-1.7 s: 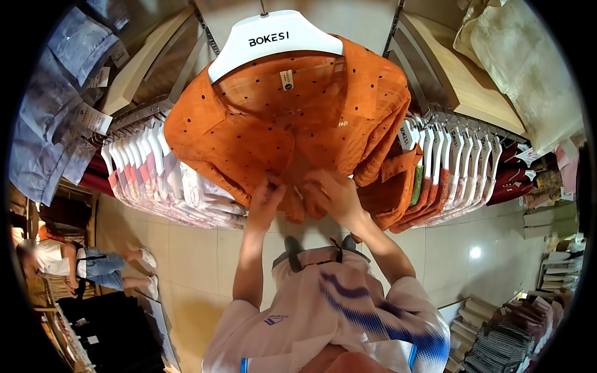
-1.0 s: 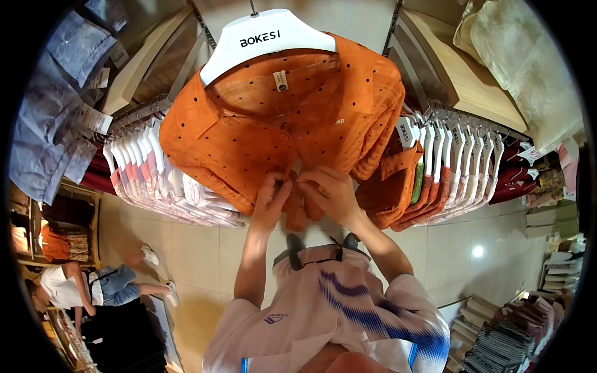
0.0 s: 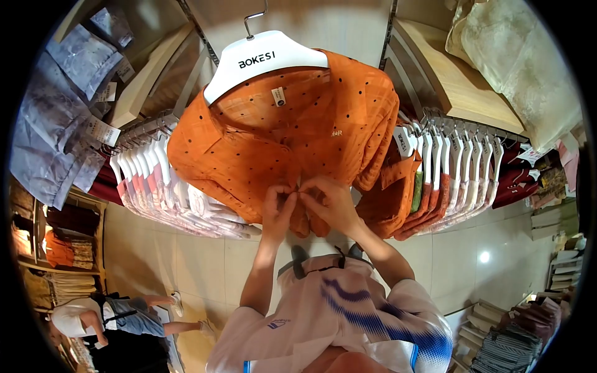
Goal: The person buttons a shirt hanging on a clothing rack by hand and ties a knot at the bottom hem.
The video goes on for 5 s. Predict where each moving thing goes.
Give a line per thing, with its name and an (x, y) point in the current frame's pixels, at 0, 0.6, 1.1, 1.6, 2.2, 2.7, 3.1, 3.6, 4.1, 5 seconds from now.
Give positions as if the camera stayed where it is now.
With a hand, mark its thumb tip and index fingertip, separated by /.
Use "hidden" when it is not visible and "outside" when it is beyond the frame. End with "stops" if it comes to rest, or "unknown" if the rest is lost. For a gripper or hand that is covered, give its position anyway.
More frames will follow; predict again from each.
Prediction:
orange polka-dot shirt: (289, 145) (288, 145) (285, 144) (284, 146) (277, 147) (276, 151) (275, 139) (281, 146) (285, 149) (290, 147)
left hand: (295, 195)/(291, 190) (294, 197)/(290, 190) (288, 200)/(291, 189) (279, 197)/(280, 188) (274, 196)/(271, 189) (273, 190)/(268, 184) (286, 193)/(278, 184) (291, 206)/(290, 205) (287, 201)/(287, 200) (288, 205)/(289, 206)
right hand: (305, 196)/(305, 188) (302, 195)/(304, 189) (304, 198)/(289, 182) (292, 195)/(292, 189) (287, 195)/(284, 185) (282, 193)/(281, 187) (278, 174)/(282, 169) (297, 212)/(284, 200) (300, 195)/(296, 190) (322, 202)/(307, 201)

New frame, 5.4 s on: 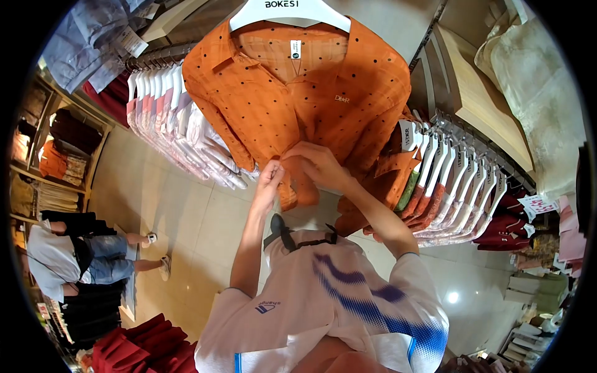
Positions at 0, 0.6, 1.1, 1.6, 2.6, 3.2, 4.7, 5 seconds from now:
orange polka-dot shirt: (295, 104) (296, 113) (294, 114) (289, 112) (285, 114) (288, 116) (275, 119) (275, 119)
left hand: (282, 165)/(285, 167) (291, 175)/(292, 178) (290, 180)/(288, 181) (280, 178)/(281, 176) (278, 180)/(277, 178) (283, 188)/(286, 184) (264, 190)/(265, 187) (267, 194)/(264, 188)
right hand: (301, 163)/(287, 156) (317, 184)/(314, 175) (314, 190)/(308, 184) (283, 174)/(285, 168) (281, 186)/(279, 179) (286, 195)/(288, 190) (268, 193)/(272, 189) (266, 195)/(267, 190)

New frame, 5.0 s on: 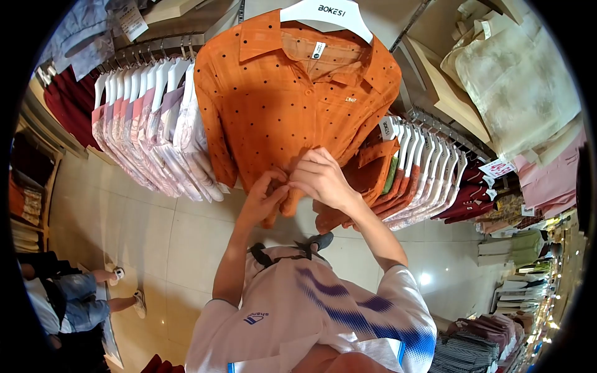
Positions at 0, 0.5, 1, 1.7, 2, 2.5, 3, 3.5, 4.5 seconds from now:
left hand: (286, 188)/(284, 182) (292, 187)/(290, 182) (289, 178)/(288, 171) (283, 172)/(278, 167) (284, 173)/(280, 169) (283, 172)/(280, 170) (286, 172)/(284, 165) (283, 176)/(289, 169) (286, 179)/(277, 176)
right hand: (294, 185)/(296, 179) (304, 182)/(302, 176) (300, 177)/(301, 171) (298, 174)/(295, 162) (299, 173)/(298, 161) (298, 176)/(294, 166) (299, 163)/(298, 158) (295, 170)/(294, 165) (302, 139)/(304, 134)

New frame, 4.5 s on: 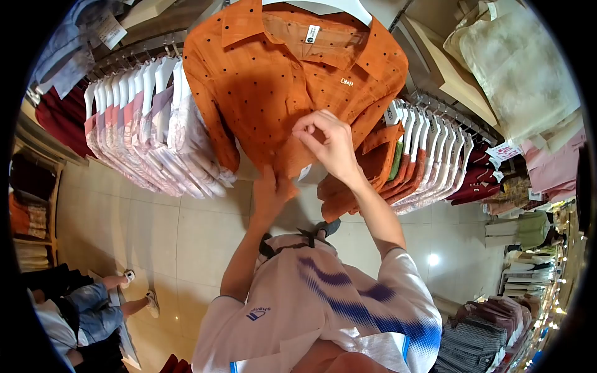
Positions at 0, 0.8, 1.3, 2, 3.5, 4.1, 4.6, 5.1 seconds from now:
orange polka-dot shirt: (294, 93) (288, 94) (288, 91) (288, 100) (282, 91) (284, 90) (286, 96) (289, 95)
left hand: (287, 173)/(277, 170) (277, 166)/(271, 162) (278, 152)/(267, 135) (263, 163)/(270, 161) (252, 163)/(249, 160) (252, 163)/(250, 163) (263, 173)/(266, 174) (267, 172)/(273, 173)
right hand: (300, 132)/(302, 127) (303, 118)/(304, 114) (296, 132)/(295, 127) (284, 182)/(274, 172) (280, 167)/(278, 162) (287, 187)/(286, 185) (282, 194)/(279, 187) (282, 193)/(276, 185)

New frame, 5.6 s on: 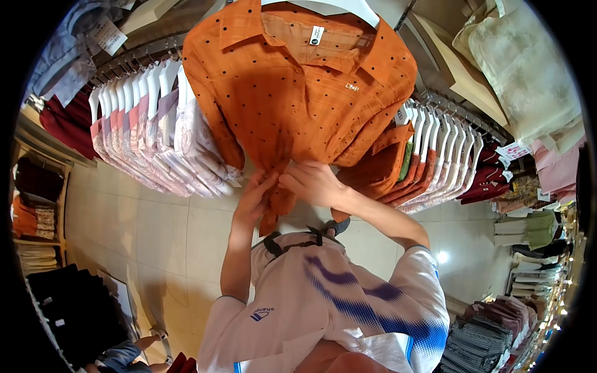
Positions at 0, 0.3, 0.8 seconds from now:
right hand: (295, 187)/(289, 180) (289, 183)/(284, 178) (288, 172)/(287, 164)

